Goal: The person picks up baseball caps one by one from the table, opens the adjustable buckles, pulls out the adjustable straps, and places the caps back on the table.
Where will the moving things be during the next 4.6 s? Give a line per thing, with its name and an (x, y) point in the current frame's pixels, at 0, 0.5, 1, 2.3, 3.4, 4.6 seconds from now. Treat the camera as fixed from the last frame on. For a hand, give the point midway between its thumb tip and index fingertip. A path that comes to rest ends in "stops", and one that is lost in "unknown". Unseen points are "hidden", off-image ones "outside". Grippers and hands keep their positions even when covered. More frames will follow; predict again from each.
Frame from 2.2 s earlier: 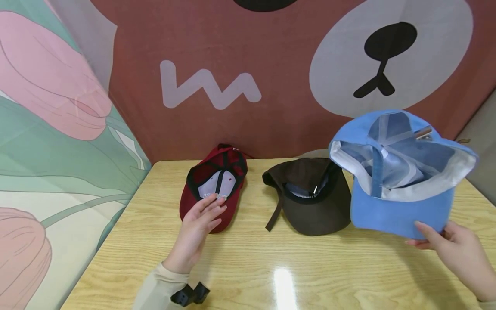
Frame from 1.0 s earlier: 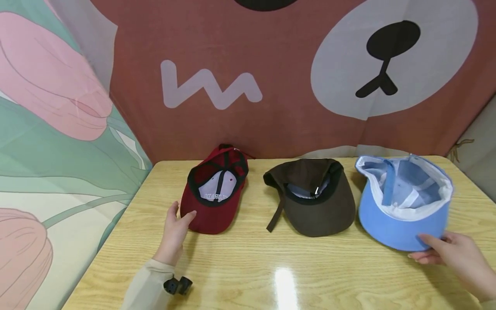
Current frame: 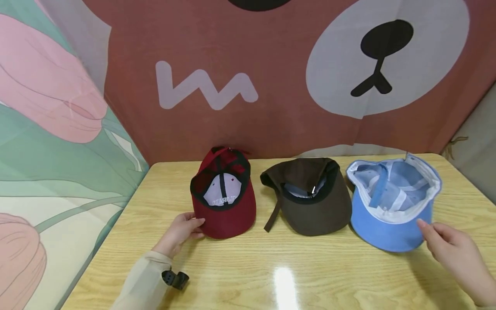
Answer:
dark red baseball cap: (223, 192) (224, 193) (224, 186) (243, 180) (262, 180) (285, 181)
left hand: (205, 219) (206, 218) (206, 216) (222, 217) (239, 220) (235, 209)
right hand: (430, 236) (420, 238) (394, 232) (345, 214) (308, 210) (330, 206)

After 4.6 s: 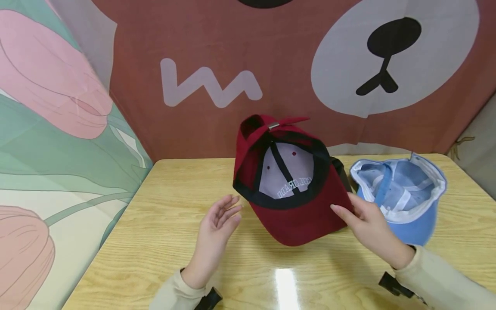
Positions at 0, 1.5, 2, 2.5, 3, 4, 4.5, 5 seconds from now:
dark red baseball cap: (288, 179) (285, 192) (280, 189) (280, 190) (289, 195) (304, 211) (307, 213) (305, 219)
left hand: (239, 206) (243, 195) (243, 192) (248, 195) (258, 202) (272, 185) (291, 167) (293, 184)
right hand: (334, 205) (340, 190) (318, 174) (302, 175) (306, 166) (313, 157) (307, 159) (299, 170)

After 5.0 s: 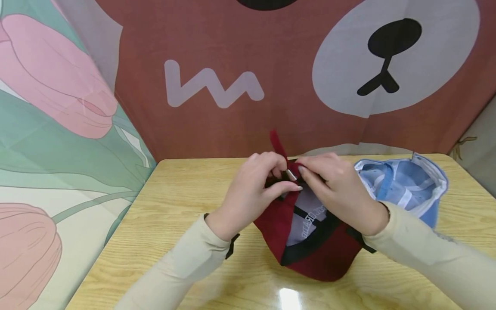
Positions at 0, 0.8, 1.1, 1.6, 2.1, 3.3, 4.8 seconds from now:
dark red baseball cap: (305, 217) (296, 204) (295, 221) (294, 217) (298, 214) (298, 210) (298, 208)
left hand: (294, 182) (280, 165) (279, 164) (280, 168) (283, 167) (281, 162) (280, 162)
right hand: (299, 169) (298, 160) (293, 164) (296, 171) (299, 171) (303, 163) (304, 157)

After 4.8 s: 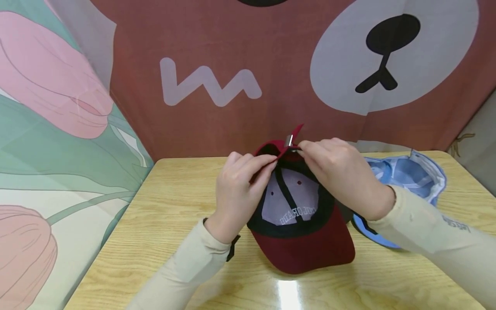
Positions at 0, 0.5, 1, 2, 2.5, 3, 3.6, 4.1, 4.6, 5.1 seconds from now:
dark red baseball cap: (296, 208) (296, 207) (297, 206) (298, 208) (299, 209) (301, 205) (300, 203) (304, 196) (302, 194) (298, 191)
left hand: (278, 161) (278, 162) (278, 162) (276, 164) (278, 166) (277, 167) (275, 170) (276, 183) (283, 192) (262, 183)
right hand: (302, 156) (303, 156) (303, 155) (303, 155) (305, 155) (308, 151) (308, 149) (314, 142) (313, 144) (318, 141)

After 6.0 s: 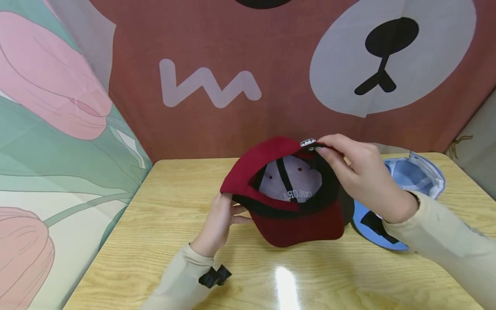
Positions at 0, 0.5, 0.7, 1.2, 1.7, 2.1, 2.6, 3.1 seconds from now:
dark red baseball cap: (287, 190) (273, 184) (271, 183) (267, 179) (264, 177) (257, 179) (240, 189) (226, 198)
left hand: (244, 186) (236, 185) (234, 186) (227, 184) (220, 184) (215, 182) (190, 179) (192, 182)
right hand: (319, 151) (311, 177) (311, 181) (324, 167) (324, 193) (313, 206) (283, 217) (261, 221)

